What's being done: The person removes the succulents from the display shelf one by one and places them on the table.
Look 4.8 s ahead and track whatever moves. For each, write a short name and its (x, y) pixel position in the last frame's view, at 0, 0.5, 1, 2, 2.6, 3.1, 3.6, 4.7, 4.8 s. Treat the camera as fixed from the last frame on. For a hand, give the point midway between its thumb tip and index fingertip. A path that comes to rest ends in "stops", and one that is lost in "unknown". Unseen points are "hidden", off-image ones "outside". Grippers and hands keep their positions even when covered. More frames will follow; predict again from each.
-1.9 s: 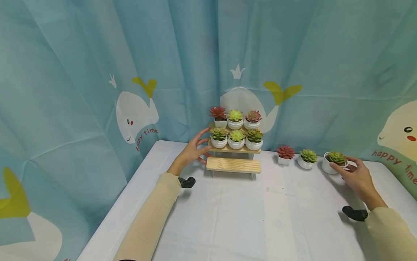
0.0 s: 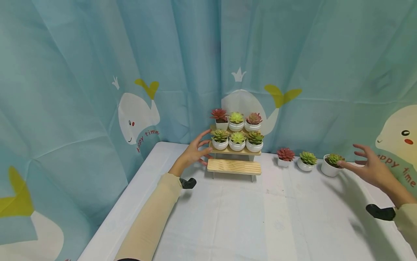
right hand: (349, 153) (344, 146) (331, 141) (297, 136) (282, 137) (269, 140) (260, 141) stops

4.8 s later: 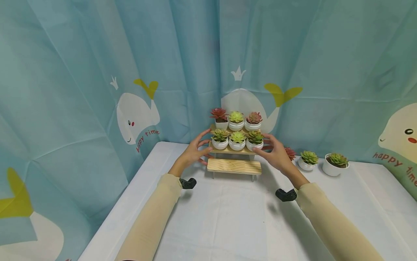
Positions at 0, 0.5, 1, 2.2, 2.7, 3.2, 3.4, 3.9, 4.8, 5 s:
dark green red-tipped succulent in white pot: (255, 141) (255, 141) (255, 141) (270, 144) (278, 153) (288, 162) (291, 167) (290, 175) (287, 179) (289, 180)
right hand: (257, 141) (257, 141) (258, 142) (273, 145) (281, 155) (292, 165) (294, 169) (293, 176) (290, 182) (290, 182)

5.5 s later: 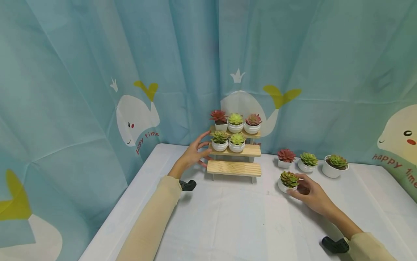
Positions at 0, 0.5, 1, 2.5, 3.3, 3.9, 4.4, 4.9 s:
right hand: (290, 184) (290, 184) (291, 184) (299, 158) (281, 144) (263, 141) (248, 142) (240, 143)

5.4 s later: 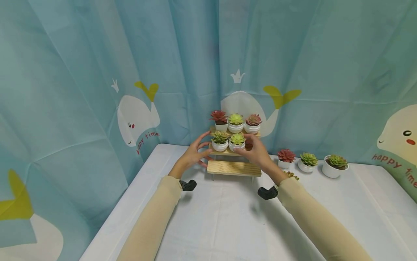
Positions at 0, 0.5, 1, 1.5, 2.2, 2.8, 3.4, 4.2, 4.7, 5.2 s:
light green succulent in white pot: (237, 143) (237, 143) (237, 142) (237, 143) (239, 142) (243, 143) (258, 149) (299, 157) (316, 166) (318, 173)
right hand: (239, 143) (239, 142) (239, 143) (239, 143) (240, 143) (244, 145) (260, 149) (302, 159) (320, 168) (321, 174)

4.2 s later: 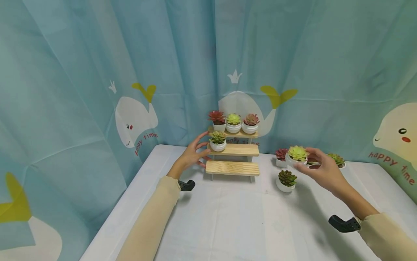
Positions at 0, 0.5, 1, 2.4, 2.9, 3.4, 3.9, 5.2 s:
light green succulent in white pot: (296, 156) (313, 164) (315, 172) (314, 183) stops
right hand: (300, 158) (317, 167) (319, 173) (318, 184) (318, 184) (317, 184) (318, 183) (327, 161)

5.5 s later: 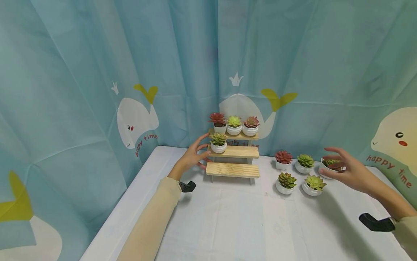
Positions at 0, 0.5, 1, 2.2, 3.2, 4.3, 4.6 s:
right hand: (324, 160) (309, 152) (292, 145) (244, 142) (224, 145) (220, 144) (220, 144)

